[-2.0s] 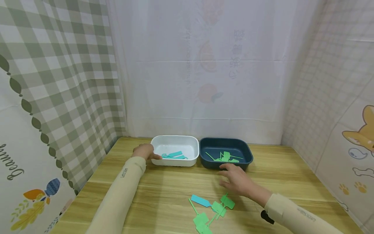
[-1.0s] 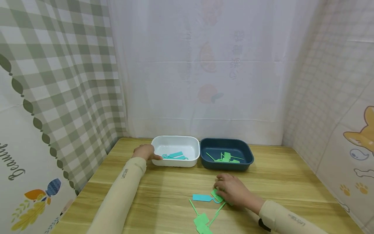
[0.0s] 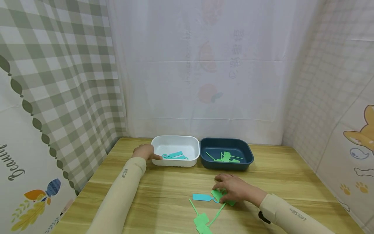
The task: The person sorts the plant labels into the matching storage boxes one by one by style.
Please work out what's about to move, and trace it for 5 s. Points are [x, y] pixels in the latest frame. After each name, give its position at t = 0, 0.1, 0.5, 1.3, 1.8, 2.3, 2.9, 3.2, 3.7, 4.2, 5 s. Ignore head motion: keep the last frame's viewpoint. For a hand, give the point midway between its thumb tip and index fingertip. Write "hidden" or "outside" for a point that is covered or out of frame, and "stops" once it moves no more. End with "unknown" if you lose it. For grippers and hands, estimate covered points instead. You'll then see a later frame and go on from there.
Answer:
green T-shaped plant label: [217, 195] [217, 195] [216, 195] [215, 190] [215, 181] [217, 171] [224, 157] [228, 151] [230, 147] [232, 147] [227, 153]
right hand: [220, 197] [220, 197] [219, 196] [219, 191] [219, 182] [221, 174] [227, 160] [232, 152] [235, 148] [237, 148] [233, 152]

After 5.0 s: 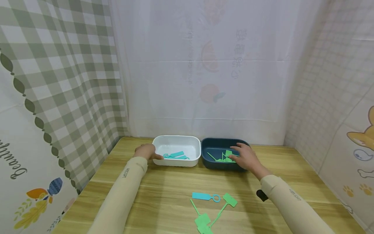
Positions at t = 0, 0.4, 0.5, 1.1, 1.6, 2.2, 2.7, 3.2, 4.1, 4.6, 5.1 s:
green T-shaped plant label: [230, 200] [230, 200] [230, 200] [230, 200] [230, 200] [230, 200] [231, 199] [230, 197] [227, 190] [229, 176] [237, 158]
right hand: [234, 153] [231, 157] [230, 159] [227, 182] [232, 202] [234, 204] [235, 204] [234, 201] [231, 194] [233, 180] [240, 161]

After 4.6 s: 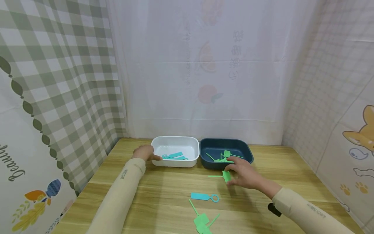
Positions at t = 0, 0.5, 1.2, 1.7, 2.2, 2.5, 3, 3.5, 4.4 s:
green T-shaped plant label: [227, 176] [235, 157] [244, 150] [243, 151] [242, 152] [238, 161] stops
right hand: [231, 180] [238, 161] [247, 153] [246, 153] [246, 153] [246, 152] [240, 154] [228, 165] [209, 221]

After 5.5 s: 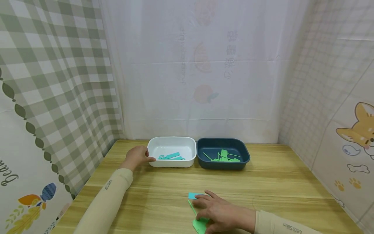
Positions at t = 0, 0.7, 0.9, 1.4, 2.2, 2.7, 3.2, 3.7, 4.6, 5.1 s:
green T-shaped plant label: [201, 228] [202, 223] [203, 218] [206, 209] [206, 205] [206, 205] [206, 205] [206, 204] [208, 205] [209, 191]
right hand: [204, 231] [206, 225] [208, 219] [209, 212] [211, 208] [209, 209] [210, 210] [210, 208] [213, 203] [216, 189]

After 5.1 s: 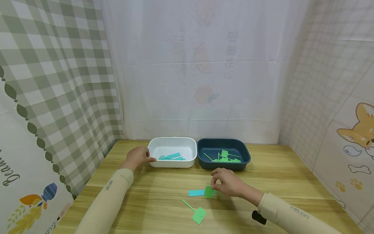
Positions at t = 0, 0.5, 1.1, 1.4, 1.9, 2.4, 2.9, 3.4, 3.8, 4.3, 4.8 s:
green T-shaped plant label: [209, 192] [220, 156] [230, 148] [226, 159] stops
green T-shaped plant label: [199, 215] [199, 215] [199, 215] [199, 215] [199, 215] [199, 215] [199, 215] [199, 214] [198, 214] [199, 210] [199, 205]
right hand: [217, 189] [229, 156] [239, 147] [238, 148] [230, 153] [220, 161] [210, 185] [204, 218] [203, 218] [204, 215] [203, 208]

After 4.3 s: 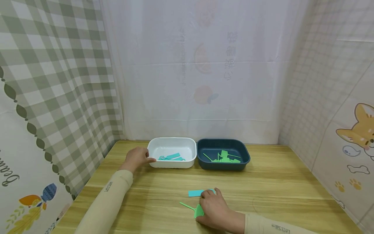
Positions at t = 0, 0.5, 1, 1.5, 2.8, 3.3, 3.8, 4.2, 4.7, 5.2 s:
green T-shaped plant label: [199, 211] [199, 205] [205, 188] [211, 174] [238, 150] [235, 160] stops
right hand: [203, 215] [203, 209] [208, 190] [215, 176] [243, 152] [242, 151] [232, 155] [221, 164] [212, 177] [208, 189]

